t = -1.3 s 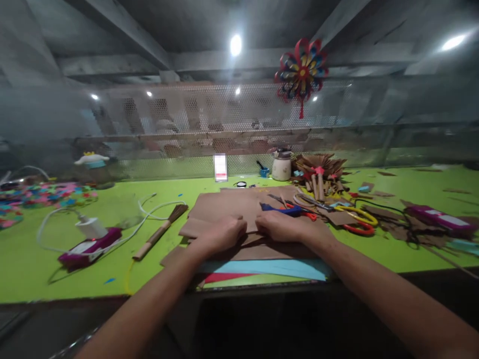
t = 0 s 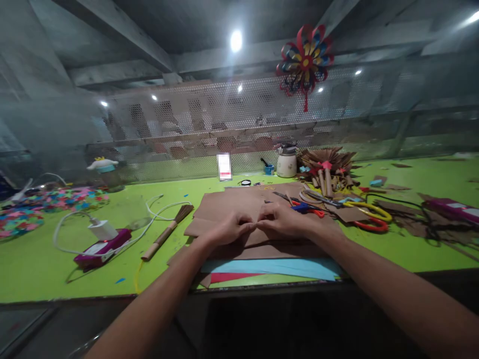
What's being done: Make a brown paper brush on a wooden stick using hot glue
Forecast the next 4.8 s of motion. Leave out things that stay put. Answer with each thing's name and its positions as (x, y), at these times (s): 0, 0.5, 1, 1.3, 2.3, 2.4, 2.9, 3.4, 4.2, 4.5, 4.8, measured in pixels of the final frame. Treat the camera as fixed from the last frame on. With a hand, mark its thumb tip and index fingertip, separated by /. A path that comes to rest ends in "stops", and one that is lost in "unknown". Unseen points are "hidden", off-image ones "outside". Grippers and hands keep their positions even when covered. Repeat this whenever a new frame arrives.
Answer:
left hand: (258, 226)/(251, 234) (257, 226)/(253, 234) (256, 226)/(250, 235) (253, 223)/(250, 228) (257, 228)/(256, 231) (257, 230)/(256, 233) (255, 231)/(255, 234) (251, 232)/(252, 235) (252, 234)/(250, 239) (252, 233)/(250, 238) (256, 225)/(244, 236)
right hand: (260, 224)/(259, 228) (265, 224)/(264, 226) (270, 223)/(266, 224) (272, 219)/(267, 219) (262, 229)/(258, 232) (261, 228)/(257, 232) (266, 230)/(261, 234) (268, 232)/(268, 236) (275, 237)/(274, 238) (272, 236)/(271, 239) (270, 231)/(270, 235)

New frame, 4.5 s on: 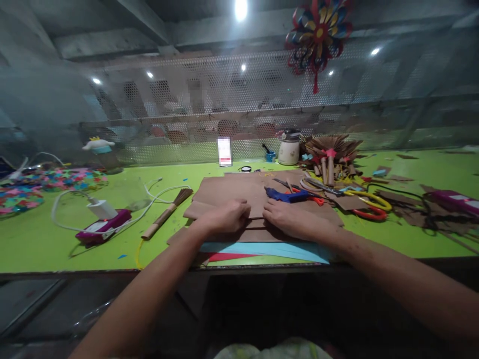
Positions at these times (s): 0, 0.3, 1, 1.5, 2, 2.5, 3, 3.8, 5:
small pleated brown paper piece: (257, 221) (254, 218) (256, 214) (258, 214) (261, 210) (262, 205) (256, 206) (253, 217) (257, 218)
left hand: (249, 217)/(247, 222) (253, 210)/(241, 220) (255, 211)/(253, 217) (258, 211)/(252, 218) (255, 209)/(253, 215) (252, 205)/(254, 206) (253, 205)/(257, 206) (252, 213)/(248, 217) (247, 218)/(248, 221)
right hand: (269, 221)/(268, 223) (268, 215)/(267, 219) (263, 210)/(262, 213) (265, 210)/(267, 213) (265, 205)/(269, 206) (272, 196)/(262, 191) (262, 206)/(265, 207) (258, 215)/(256, 217) (271, 217)/(270, 221)

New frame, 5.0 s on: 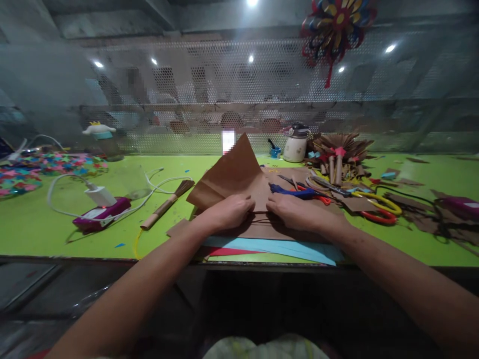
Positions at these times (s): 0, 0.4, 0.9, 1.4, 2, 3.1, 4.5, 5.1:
small pleated brown paper piece: (260, 214) (262, 216) (255, 213) (257, 211) (262, 210) (265, 200) (261, 215) (259, 215)
left hand: (251, 213)/(251, 217) (254, 216)/(251, 217) (260, 204)/(248, 218) (260, 206)/(251, 217) (263, 209)/(258, 219) (267, 210)/(268, 221) (252, 210)/(255, 215) (244, 212)/(251, 216)
right hand: (275, 214)/(274, 217) (274, 214)/(272, 217) (271, 205)/(266, 208) (271, 205)/(266, 207) (266, 206)/(269, 210) (274, 205)/(269, 203) (275, 213)/(273, 217) (273, 218)/(273, 220)

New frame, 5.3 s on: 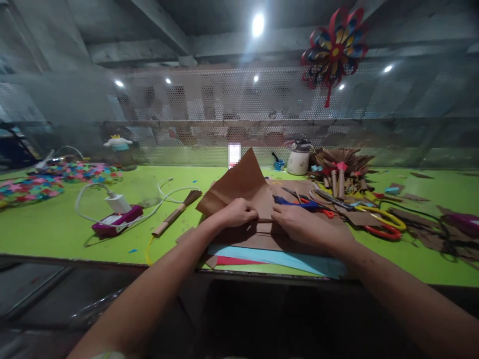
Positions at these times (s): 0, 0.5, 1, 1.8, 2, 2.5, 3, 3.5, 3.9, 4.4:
small pleated brown paper piece: (264, 223) (265, 218) (267, 219) (274, 212) (273, 212) (264, 222) (264, 226) (266, 227) (264, 225) (264, 224)
left hand: (257, 216)/(253, 224) (265, 219)/(254, 227) (266, 220)/(264, 224) (271, 221)/(271, 230) (269, 216)/(273, 224) (263, 220)/(262, 222) (258, 223)/(257, 225) (256, 227)/(254, 229) (259, 222)/(253, 227) (266, 223)/(256, 231)
right hand: (279, 224)/(277, 228) (274, 216)/(269, 214) (275, 217)/(276, 220) (281, 218)/(273, 215) (278, 213)/(275, 214) (269, 223)/(266, 225) (274, 224)/(270, 229) (279, 228)/(279, 231) (278, 229)/(277, 231) (277, 221)/(275, 221)

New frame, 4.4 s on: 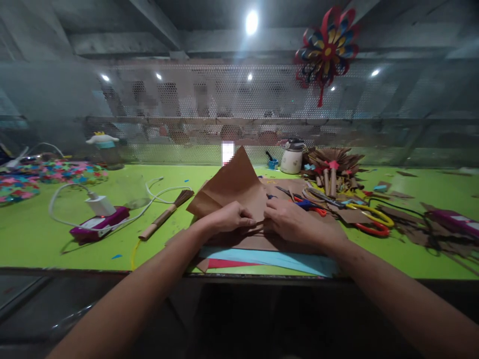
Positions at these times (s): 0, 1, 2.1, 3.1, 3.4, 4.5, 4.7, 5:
small pleated brown paper piece: (257, 224) (260, 222) (268, 210) (259, 227) stops
left hand: (260, 223)/(249, 231) (258, 222)/(257, 227) (266, 216)/(262, 230) (256, 227)/(256, 228) (255, 226)/(255, 227) (251, 224)/(252, 229) stops
right hand: (271, 221)/(269, 221) (270, 220)/(268, 223) (275, 219)/(269, 215) (264, 227)/(263, 229) (270, 226)/(266, 230) (281, 227)/(280, 230) (279, 229)/(277, 231) (275, 230)/(276, 231)

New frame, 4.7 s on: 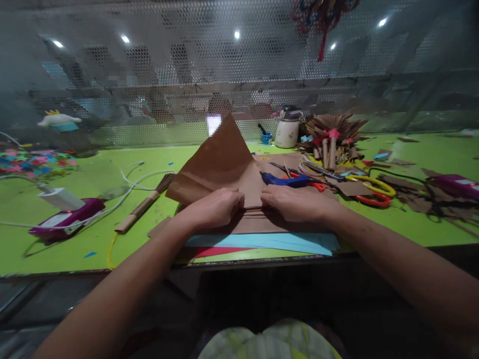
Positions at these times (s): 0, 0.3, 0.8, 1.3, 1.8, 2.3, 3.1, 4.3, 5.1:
small pleated brown paper piece: (253, 208) (253, 209) (250, 198) (252, 202) (254, 196) (254, 189) (252, 169) (243, 175) (217, 147)
large scissors with red and yellow handles: (358, 186) (358, 186) (358, 186) (358, 186) (358, 186) (358, 186) (358, 186) (346, 180) (306, 187)
left hand: (239, 208)/(241, 214) (240, 208)/(241, 212) (250, 197)/(247, 210) (257, 204)/(251, 212) (255, 201)/(249, 210) (253, 201)/(249, 201) (256, 177)/(252, 181) (247, 175)/(242, 170) (224, 154)/(224, 150)
right hand: (272, 210)/(271, 212) (268, 211)/(269, 212) (265, 196)/(263, 197) (255, 201)/(260, 205) (259, 191)/(266, 193) (255, 177)/(260, 181) (300, 144)/(296, 154) (358, 190)/(342, 173) (295, 191)/(294, 174)

